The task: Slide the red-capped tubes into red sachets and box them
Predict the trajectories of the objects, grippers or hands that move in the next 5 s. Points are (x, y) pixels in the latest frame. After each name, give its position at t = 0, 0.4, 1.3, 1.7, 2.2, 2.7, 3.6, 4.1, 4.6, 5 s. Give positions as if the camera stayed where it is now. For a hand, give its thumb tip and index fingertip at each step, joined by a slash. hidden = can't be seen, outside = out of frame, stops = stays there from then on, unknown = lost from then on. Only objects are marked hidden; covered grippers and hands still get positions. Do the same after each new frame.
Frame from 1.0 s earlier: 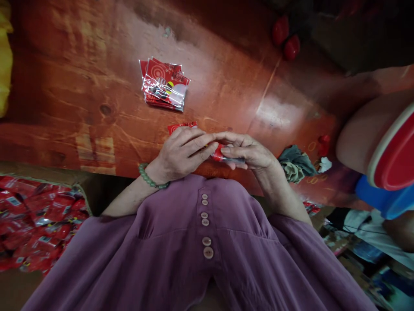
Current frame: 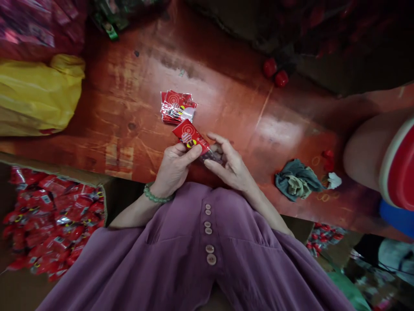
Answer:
red-capped clear tube: (211, 152) (212, 149) (205, 144) hidden hidden hidden hidden hidden hidden hidden
red-capped clear tube: (273, 64) (273, 64) (273, 64) (273, 64) (273, 64) (273, 64) (269, 70) (227, 125) (231, 133) (226, 159)
red printed sachet: (191, 137) (194, 132) (190, 134) (186, 154) hidden hidden hidden hidden hidden hidden
red printed sachet: hidden hidden hidden hidden (190, 146) (196, 142) (198, 146) (197, 145) (195, 147) (200, 151)
left hand: (205, 145)/(205, 147) (210, 143)/(207, 142) (203, 139)/(206, 143) (197, 165)/(202, 166) (66, 211)/(46, 239) (195, 158)/(192, 141) (200, 152)/(204, 147) (196, 147)/(196, 153) (198, 152)/(197, 153) (201, 157)/(201, 157)
right hand: (202, 161)/(204, 137) (208, 160)/(208, 142) (200, 152)/(207, 141) (188, 178)/(200, 164) (195, 154)/(196, 139) (195, 149)/(194, 143) (269, 57)/(280, 51) (237, 115)/(238, 114) (219, 144)/(222, 130) (225, 164)/(215, 151)

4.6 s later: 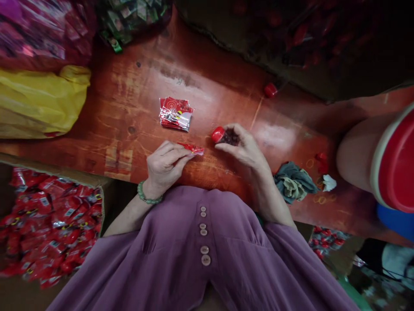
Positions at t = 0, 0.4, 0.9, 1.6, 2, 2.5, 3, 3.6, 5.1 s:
red-capped clear tube: (225, 136) (219, 160) (220, 164) (216, 159) (214, 153) (201, 152) (202, 149) (203, 144) hidden
red printed sachet: (191, 149) (196, 153) (200, 155) (205, 162) (199, 154) (181, 141) (179, 136) (183, 127) hidden
left hand: (194, 154)/(193, 155) (197, 159)/(196, 158) (198, 160)/(201, 158) (203, 166)/(209, 161) (205, 164)/(206, 152) (193, 145)/(195, 151) (194, 139)/(194, 140) (196, 131)/(198, 137) unknown
right hand: (214, 146)/(217, 133) (218, 164)/(210, 153) (219, 168)/(211, 152) (211, 163)/(203, 159) (207, 158)/(200, 150) (193, 167)/(197, 144) (204, 157)/(204, 148) (203, 151)/(203, 144) (183, 139)/(183, 129)

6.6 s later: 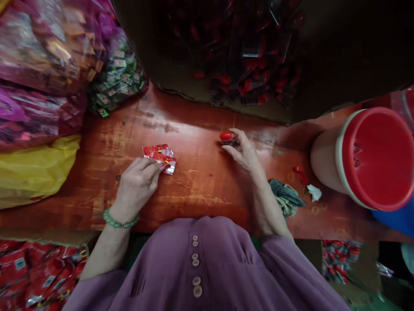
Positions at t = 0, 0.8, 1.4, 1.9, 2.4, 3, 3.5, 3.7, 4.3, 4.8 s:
red-capped clear tube: (228, 139) (218, 167) (208, 172) (191, 192) (192, 204) (197, 202) (195, 202) stops
red printed sachet: (162, 158) (156, 155) (153, 152) (163, 185) (175, 195) (181, 199) (180, 201) (177, 198) (180, 200) (180, 201)
left hand: (162, 168)/(164, 167) (164, 166)/(159, 168) (161, 169)/(165, 167) (164, 180)/(163, 178) (180, 197)/(181, 194) (183, 200)/(184, 195) (182, 203)/(186, 197) (182, 206)/(183, 193) (181, 202)/(184, 199) (181, 203)/(184, 200)
right hand: (222, 146)/(225, 133) (218, 164)/(215, 150) (210, 169)/(207, 156) (196, 185)/(187, 172) (191, 196)/(179, 187) (198, 194)/(184, 190) (194, 194)/(184, 194) stops

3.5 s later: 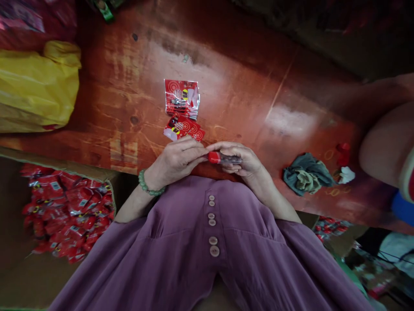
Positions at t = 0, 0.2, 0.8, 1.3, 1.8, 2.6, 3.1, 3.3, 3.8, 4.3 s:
red-capped clear tube: (224, 159) (225, 157) (224, 157) (223, 159) (220, 160) (210, 155) (213, 148) (210, 142) (206, 139) hidden
red printed sachet: (205, 156) (202, 153) (204, 155) (204, 157) (206, 158) (188, 142) (186, 128) (186, 123) (183, 125) (194, 159)
left hand: (208, 158)/(212, 153) (207, 162)/(208, 149) (205, 158)/(208, 155) (205, 159)/(209, 156) (207, 163)/(213, 156) (199, 153)/(203, 157) (203, 140)/(203, 137) (200, 134)/(201, 131) (197, 134)/(201, 136) (201, 174)/(206, 169)
right hand: (221, 152)/(208, 150) (222, 151)/(212, 149) (221, 151)/(214, 149) (221, 153)/(212, 150) (216, 153)/(212, 151) (205, 164)/(203, 149) (207, 155)/(209, 144) (206, 150)/(208, 139) (198, 153)/(207, 130) (189, 188)/(203, 172)

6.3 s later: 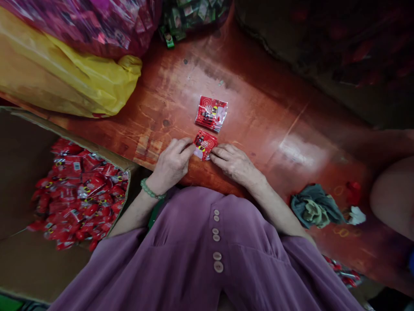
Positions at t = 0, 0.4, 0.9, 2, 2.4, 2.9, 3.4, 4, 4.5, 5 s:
red-capped clear tube: hidden hidden hidden hidden hidden (278, 128) (250, 149) (236, 159) (238, 156) (240, 153)
red printed sachet: (204, 146) (188, 150) (200, 146) (218, 142) (219, 142) (215, 148) (216, 156) (213, 157) (217, 159) (225, 158)
left hand: (191, 154)/(197, 147) (197, 167)/(205, 161) (190, 158)/(195, 153) (197, 151)/(204, 147) (198, 149)/(200, 149) (203, 154)/(203, 156) (219, 163)/(217, 161) (217, 163)/(216, 162) (215, 163)/(214, 163) (219, 164)/(219, 162)
right hand: (213, 161)/(207, 158) (208, 157)/(200, 156) (218, 148)/(211, 145) (348, 88)/(343, 73) (341, 89)/(341, 73) (273, 132)/(286, 113) (247, 152)/(257, 137) (235, 162)/(239, 157) (252, 145)/(233, 147) (248, 151)/(238, 145)

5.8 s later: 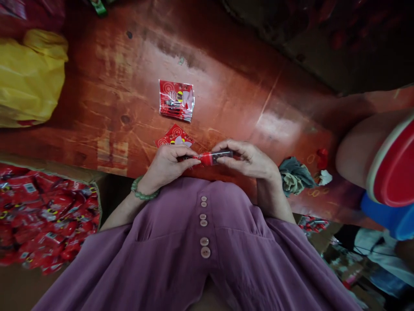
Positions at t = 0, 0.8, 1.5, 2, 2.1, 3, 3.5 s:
red-capped clear tube: (216, 156) (217, 163) (222, 162) (219, 158) (219, 158) (217, 155) (212, 147)
red printed sachet: (193, 159) (200, 165) (199, 163) (201, 162) (202, 163) (192, 146) (187, 127)
left hand: (202, 161)/(201, 160) (209, 163)/(208, 165) (207, 164)/(207, 163) (210, 164)/(206, 169) (209, 164)/(205, 170) (208, 156)/(204, 154) (203, 140)/(199, 140)
right hand: (218, 160)/(211, 156) (212, 168)/(198, 160) (220, 167)/(207, 156) (215, 161)/(204, 157) (215, 161)/(206, 157) (214, 156)/(207, 146) (213, 151)/(207, 137)

